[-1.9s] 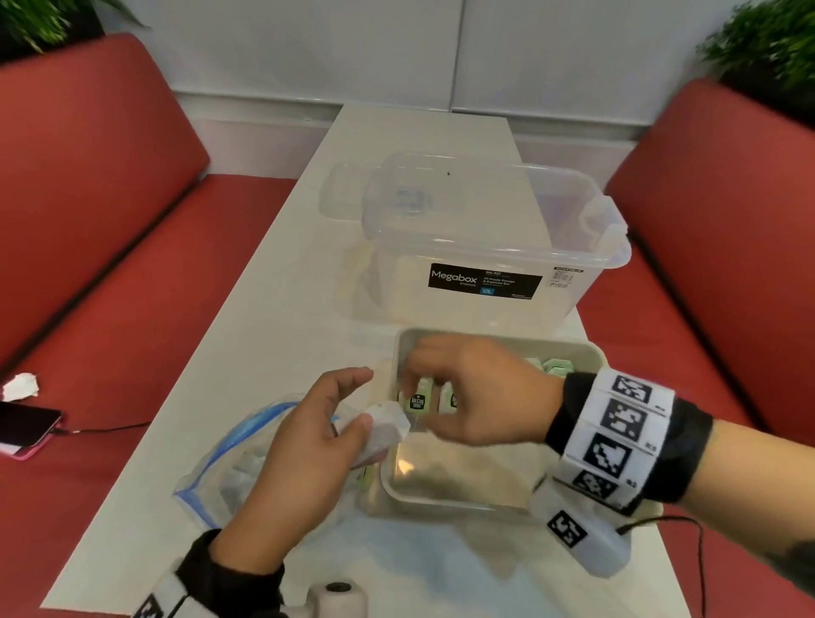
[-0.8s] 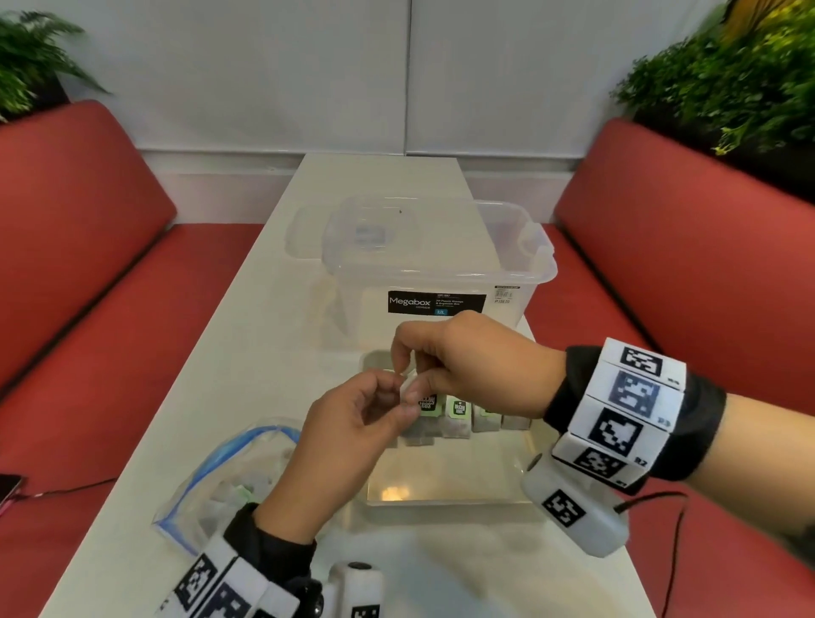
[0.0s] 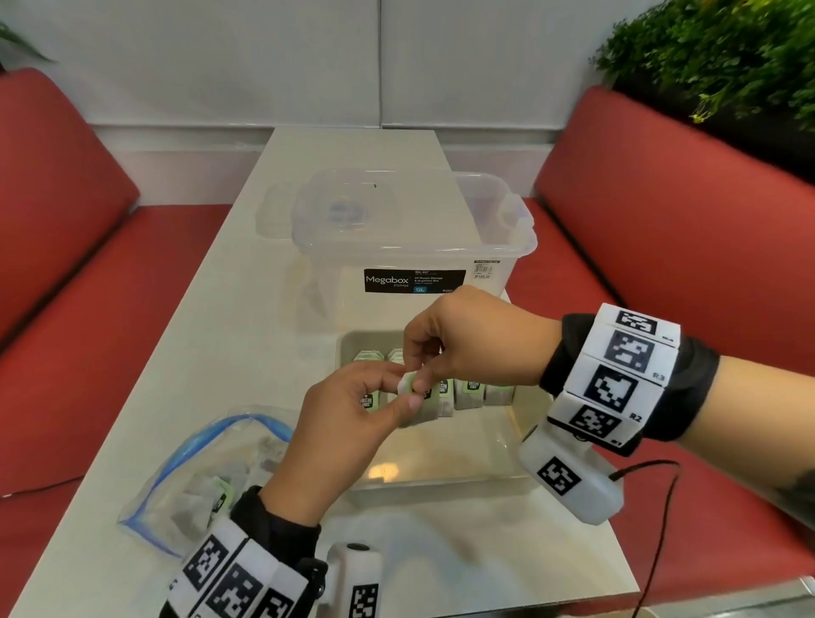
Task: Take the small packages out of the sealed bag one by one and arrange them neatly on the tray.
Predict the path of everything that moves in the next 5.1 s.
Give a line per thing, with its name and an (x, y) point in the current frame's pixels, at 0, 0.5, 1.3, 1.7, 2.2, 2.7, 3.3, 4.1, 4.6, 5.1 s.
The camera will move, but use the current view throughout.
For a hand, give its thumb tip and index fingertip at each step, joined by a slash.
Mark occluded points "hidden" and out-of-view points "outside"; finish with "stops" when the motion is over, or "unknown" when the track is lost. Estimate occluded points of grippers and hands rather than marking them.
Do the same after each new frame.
tea bag with green tag: (419, 396) (442, 397) stops
tea bag with green tag: hidden hidden hidden hidden hidden hidden hidden (205, 468) (272, 441) (350, 405)
tea bag with green tag: hidden hidden hidden hidden hidden hidden hidden (210, 466) (242, 432) (339, 441)
tea bag with green tag: hidden hidden hidden hidden hidden hidden hidden (210, 466) (240, 437) (336, 444)
left hand: (422, 398)/(420, 391) (393, 467)/(387, 414) (401, 494)/(380, 488) (397, 496)/(377, 489) (401, 497)/(380, 482) (192, 475)/(215, 467) (184, 562)/(192, 471) (169, 469)/(185, 432) (227, 427)/(250, 412) (340, 436)/(346, 399)
right hand: (408, 386)/(410, 374) (443, 390)/(441, 381) (458, 406)/(436, 412) (451, 403)/(426, 411) (455, 409)/(424, 411) (426, 386)/(399, 383) (215, 497)/(223, 483) (222, 450)/(237, 442) (287, 419)/(282, 408) (350, 382)/(339, 380)

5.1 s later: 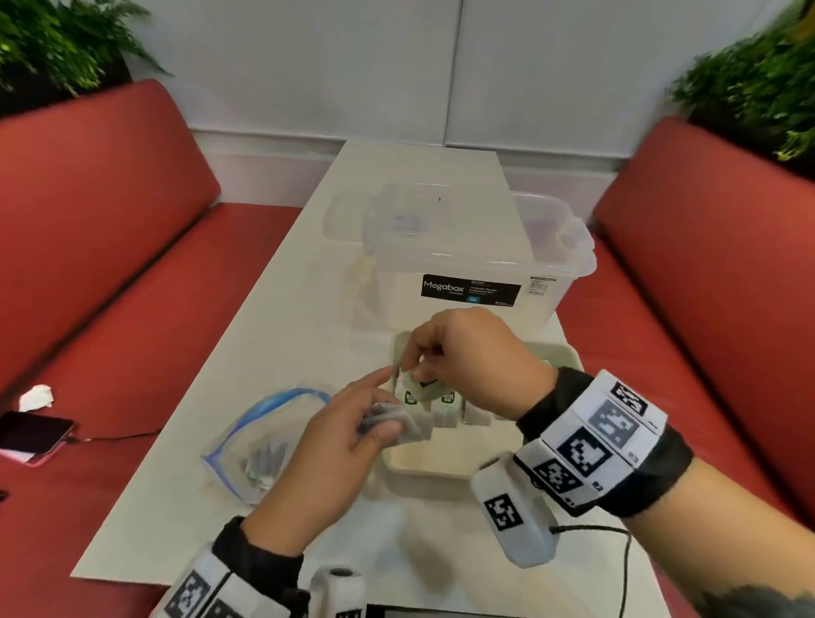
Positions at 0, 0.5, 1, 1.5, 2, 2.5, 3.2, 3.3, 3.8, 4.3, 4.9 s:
tea bag with green tag: (411, 390) (451, 370) (521, 394) (513, 403) stops
tea bag with green tag: (396, 422) (458, 401) (443, 416) (435, 420) (432, 423) (429, 400) (476, 375) (475, 367) (473, 367) (497, 393) (485, 356)
tea bag with green tag: (393, 424) (454, 404) (440, 420) (433, 424) (430, 426) (421, 411) (455, 433) (463, 431) (460, 431) (466, 439) (468, 426)
left hand: (396, 418)/(407, 385) (457, 404)/(469, 394) (445, 423)/(456, 412) (434, 428)/(444, 410) (437, 429)/(444, 408) (423, 410)/(425, 381) (459, 431)/(474, 386) (467, 427)/(480, 374) (467, 426)/(475, 362) (472, 439)/(507, 384) (472, 420)/(492, 367)
right hand: (410, 371)/(400, 367) (444, 367)/(434, 359) (523, 387)/(521, 378) (522, 395)/(519, 391) (526, 387)/(524, 384) (460, 369)/(466, 370) (491, 380)/(490, 375) (491, 384)/(487, 380) (494, 387)/(491, 394) (497, 371)/(480, 365) (496, 386)/(480, 321)

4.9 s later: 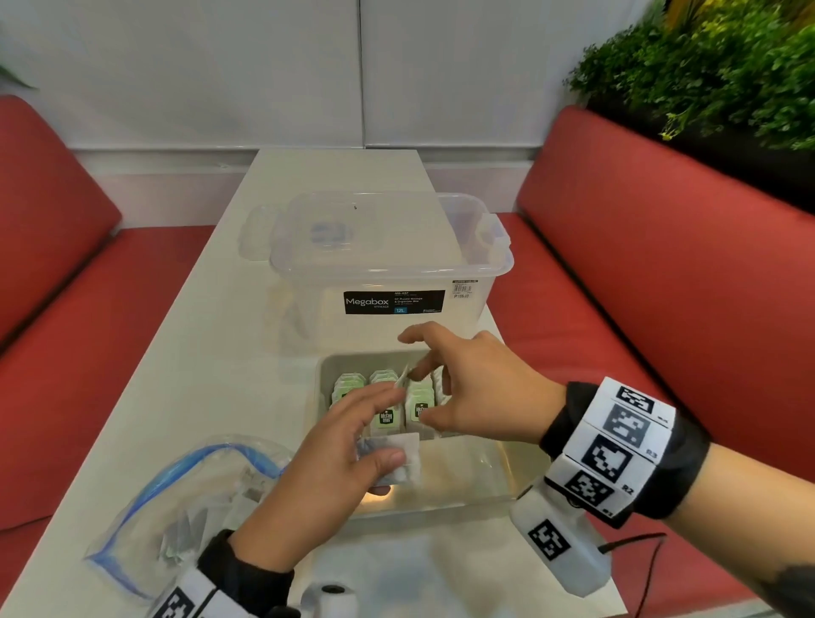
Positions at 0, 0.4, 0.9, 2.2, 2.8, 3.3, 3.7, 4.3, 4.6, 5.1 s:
tea bag with green tag: (405, 380) (422, 406) (489, 407) (473, 415) hidden hidden hidden hidden hidden hidden
tea bag with green tag: (395, 459) (397, 468) (380, 467) (372, 439) (383, 423) (383, 428) (388, 421) (413, 422) (480, 406) (485, 415)
left hand: (400, 450)/(412, 391) (409, 460)/(427, 407) (395, 464)/(409, 417) (375, 442)/(374, 382) (376, 410)/(383, 400) (378, 411)/(386, 411) (387, 415)/(378, 384) (405, 430)/(404, 425) (375, 464)/(381, 420) (370, 479)/(370, 441)
right hand: (420, 409)/(397, 341) (414, 393)/(411, 387) (491, 392)/(486, 394) (415, 403)/(410, 382) (405, 424)/(394, 417) (391, 427)/(384, 379) (391, 417)/(395, 405) (411, 411)/(413, 405) (481, 388)/(476, 386) (493, 394)/(497, 400)

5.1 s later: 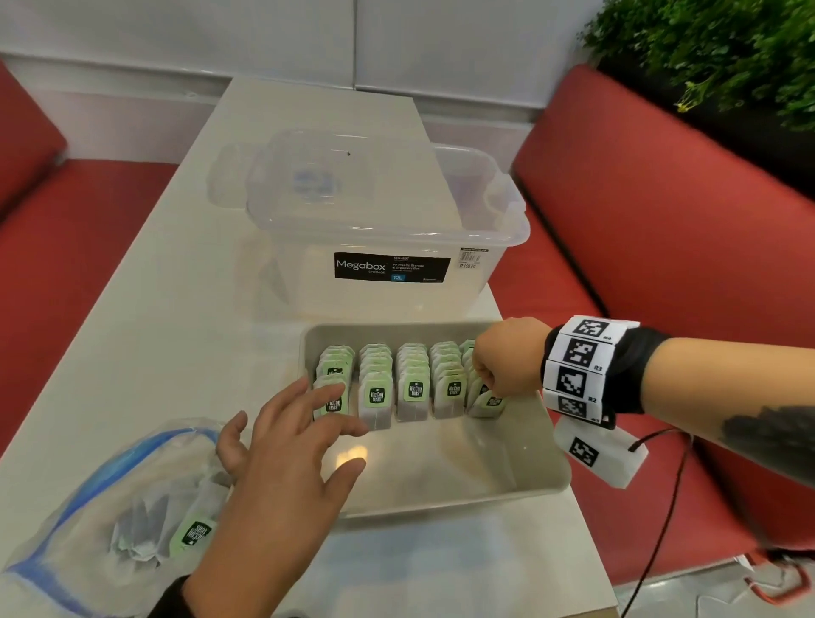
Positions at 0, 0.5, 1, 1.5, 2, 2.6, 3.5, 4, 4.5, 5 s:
tea bag with green tag: hidden hidden hidden hidden hidden (155, 454) (318, 391) (318, 382) (338, 416) (330, 419)
tea bag with green tag: hidden hidden hidden hidden hidden (139, 469) (312, 440) (317, 425) (219, 438) (264, 477)
left hand: (363, 471)/(364, 429) (354, 452)/(358, 425) (133, 529)/(151, 517) (126, 596)/(116, 494) (123, 580)/(111, 478) (121, 456)/(157, 422) (312, 425)/(331, 405) (320, 407)/(333, 399) (191, 452)/(227, 416) (254, 484)/(279, 461)
right hand: (496, 377)/(499, 382) (492, 377)/(492, 376) (349, 417)/(363, 403) (163, 533)/(152, 524) (158, 543)/(167, 537) (142, 455)/(144, 441) (317, 357)/(320, 360) (318, 365)/(321, 356) (340, 412)/(337, 402) (328, 408)/(325, 396)

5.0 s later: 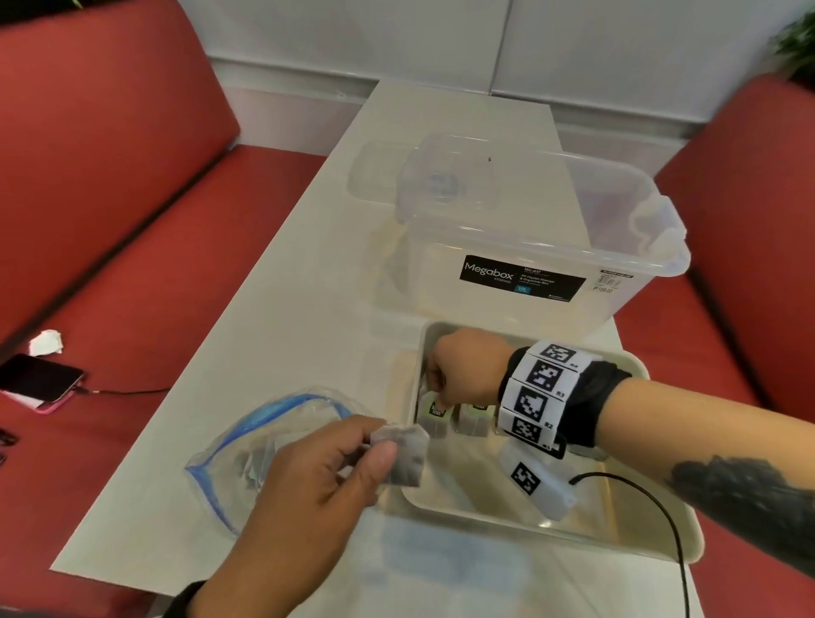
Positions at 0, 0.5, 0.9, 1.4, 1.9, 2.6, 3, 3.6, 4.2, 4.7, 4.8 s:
tea bag with green tag: (401, 454) (439, 510) (439, 506) (422, 461) (431, 425) (526, 460) (543, 477) (528, 437) (531, 429) (524, 425) (503, 439)
left hand: (393, 458)/(413, 443) (445, 502)/(467, 473) (449, 505)/(471, 491) (416, 457)/(440, 455) (407, 401)/(418, 378) (446, 374)/(456, 382) (457, 374)/(482, 370) (444, 371)/(470, 368) (462, 516)/(460, 462) (455, 525)/(452, 469) (455, 516)/(451, 459)
right hand: (435, 402)/(434, 390) (465, 437)/(433, 428) (455, 435)/(423, 426) (467, 439)/(424, 427) (414, 383)/(423, 380) (472, 369)/(458, 305) (482, 366)/(449, 355) (484, 383)/(488, 376) (527, 412)/(524, 408) (525, 400)/(525, 398) (525, 399)/(525, 396)

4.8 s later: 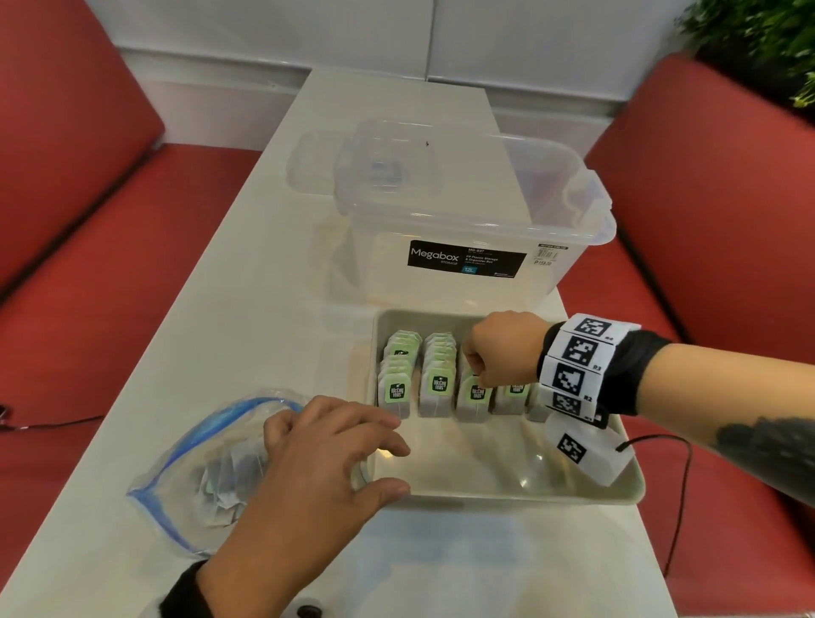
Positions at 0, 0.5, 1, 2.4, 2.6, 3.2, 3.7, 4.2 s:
tea bag with green tag: hidden hidden hidden (288, 431) (321, 402) (388, 353) (413, 354) (528, 385)
small stack of green-tagged tea bags: hidden hidden hidden (226, 437) (252, 429) (344, 399) (389, 412) (438, 433)
left hand: (417, 497)/(409, 442) (205, 473)/(222, 441) (178, 531)/(208, 431) (251, 434)/(251, 407) (272, 426)/(277, 406) (370, 413)/(369, 361) (403, 421)/(429, 382) (445, 443)/(479, 406)
right hand: (480, 375)/(480, 373) (392, 372)/(403, 367) (228, 491)/(224, 484) (268, 411)/(228, 382) (320, 376)/(290, 339) (391, 309)/(354, 245) (413, 340)/(411, 333) (525, 368)/(521, 359)

